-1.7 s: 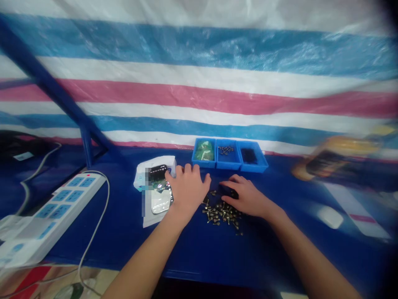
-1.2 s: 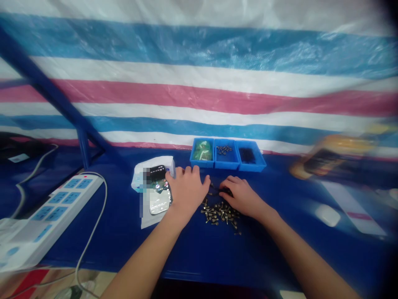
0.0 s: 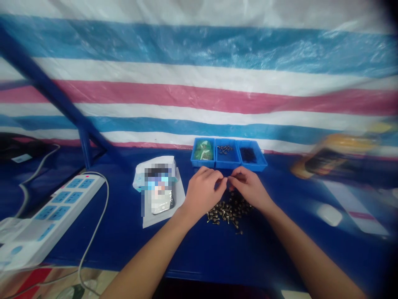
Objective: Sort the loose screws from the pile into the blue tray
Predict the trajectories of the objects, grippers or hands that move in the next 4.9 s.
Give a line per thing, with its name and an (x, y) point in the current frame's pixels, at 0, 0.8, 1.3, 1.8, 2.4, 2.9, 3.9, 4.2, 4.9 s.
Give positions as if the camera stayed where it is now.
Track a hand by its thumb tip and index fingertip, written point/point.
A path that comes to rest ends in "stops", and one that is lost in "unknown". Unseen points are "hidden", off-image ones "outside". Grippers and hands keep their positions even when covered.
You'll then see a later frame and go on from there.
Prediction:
small black screw: (227, 178) (229, 176) (233, 173) (245, 162) hidden hidden hidden hidden hidden
left hand: (224, 179)/(222, 184) (228, 181)/(228, 181) (229, 181)/(227, 177) (219, 176)/(210, 170) (206, 169)/(197, 163) (202, 168)/(192, 163) (210, 173)/(204, 165) (218, 177)/(213, 168) (221, 189)/(219, 188)
right hand: (228, 177)/(232, 178) (230, 174)/(235, 189) (234, 170)/(238, 186) (244, 163)/(244, 165) (220, 190)/(220, 188) (222, 190)/(221, 188) (225, 185)/(219, 186) (230, 176)/(227, 178) (226, 189)/(224, 184)

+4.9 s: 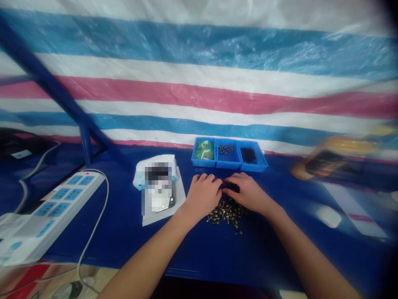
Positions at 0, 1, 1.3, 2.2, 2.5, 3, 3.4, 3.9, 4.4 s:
small black screw: hidden hidden hidden (228, 181) (236, 175) hidden hidden hidden hidden
small black screw: hidden hidden hidden hidden hidden hidden (226, 179) (252, 162) hidden
left hand: (221, 188)/(220, 188) (217, 188)/(220, 188) (218, 189)/(219, 188) (217, 184)/(216, 187) (216, 182)/(215, 185) (220, 181)/(219, 186) (223, 179)/(223, 183) (219, 170)/(222, 179) (214, 178)/(214, 179)
right hand: (226, 189)/(225, 184) (229, 185)/(226, 187) (229, 185)/(225, 187) (231, 182)/(230, 183) (236, 176)/(241, 181) (243, 168)/(250, 157) (229, 183)/(224, 182) (253, 159)/(255, 175) (237, 186)/(232, 185)

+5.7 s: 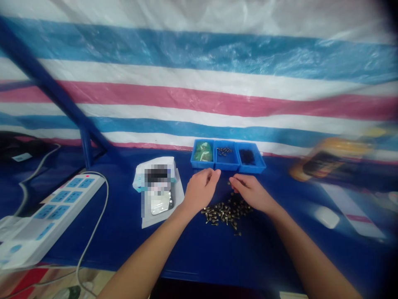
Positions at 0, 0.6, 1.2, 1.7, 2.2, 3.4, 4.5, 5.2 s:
left hand: (219, 172)/(217, 183) (202, 170)/(193, 172) (220, 179)/(216, 179) (223, 182)/(220, 182) (223, 182)/(220, 182) (223, 183)/(222, 183) (225, 181)/(225, 187) (222, 175)/(223, 187)
right hand: (231, 179)/(232, 187) (233, 187)/(229, 189) (231, 197)/(228, 197) (231, 189)/(228, 190) (231, 192)/(227, 194) (235, 184)/(230, 185) (228, 183)/(225, 181) (229, 181)/(225, 181)

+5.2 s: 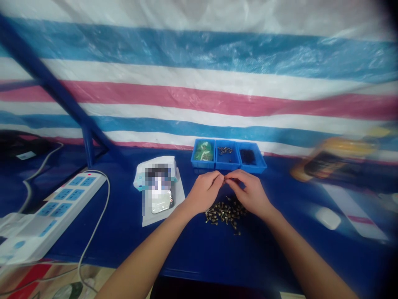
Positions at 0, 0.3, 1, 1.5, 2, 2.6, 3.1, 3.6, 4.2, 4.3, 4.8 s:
small dark screw: (225, 178) (230, 176) (237, 172) hidden hidden hidden hidden hidden hidden hidden hidden
left hand: (222, 175)/(223, 187) (226, 178)/(224, 185) (224, 180)/(223, 183) (223, 182)/(223, 184) (223, 182)/(223, 184) (223, 183)/(223, 185) (222, 183)/(222, 184) (220, 179)/(220, 182) (227, 187)/(225, 187) (225, 186)/(225, 187) (219, 176)/(223, 176)
right hand: (229, 181)/(225, 181) (234, 175)/(235, 185) (237, 174)/(237, 176) (239, 196)/(234, 193) (234, 196)/(228, 195) (231, 193)/(230, 195) (230, 193)/(228, 196) (230, 188)/(228, 187) (225, 181)/(226, 180) (225, 182)/(226, 179) (231, 176)/(231, 174)

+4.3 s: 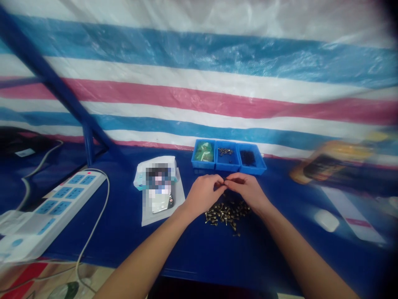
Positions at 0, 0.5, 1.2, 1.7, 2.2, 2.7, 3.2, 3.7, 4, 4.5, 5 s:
handful of small dark screws: (219, 184) (213, 177) stops
left hand: (225, 187)/(225, 188) (219, 177)/(223, 177) (226, 182)/(226, 179) (224, 181)/(226, 183) stops
right hand: (225, 182)/(226, 180) (231, 177)/(232, 176) (227, 183)/(226, 182) (229, 180)/(228, 177) (236, 175)/(237, 174) (249, 164)/(251, 163) (227, 186)/(224, 186) (227, 182)/(227, 181) (228, 180)/(227, 179) (239, 174)/(241, 170) (243, 170)/(240, 170)

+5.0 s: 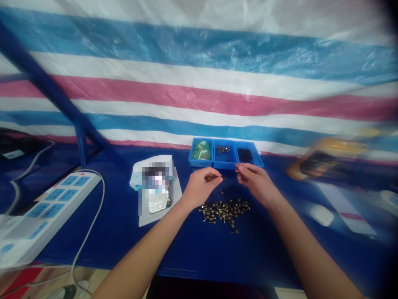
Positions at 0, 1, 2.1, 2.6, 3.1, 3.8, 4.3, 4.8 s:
right hand: (240, 168)/(238, 168) (240, 167)/(237, 166) (234, 171)/(235, 173) (236, 168)/(238, 180) (244, 163)/(245, 169) (222, 185)/(220, 181) (224, 181)/(223, 177) (241, 163)/(243, 180)

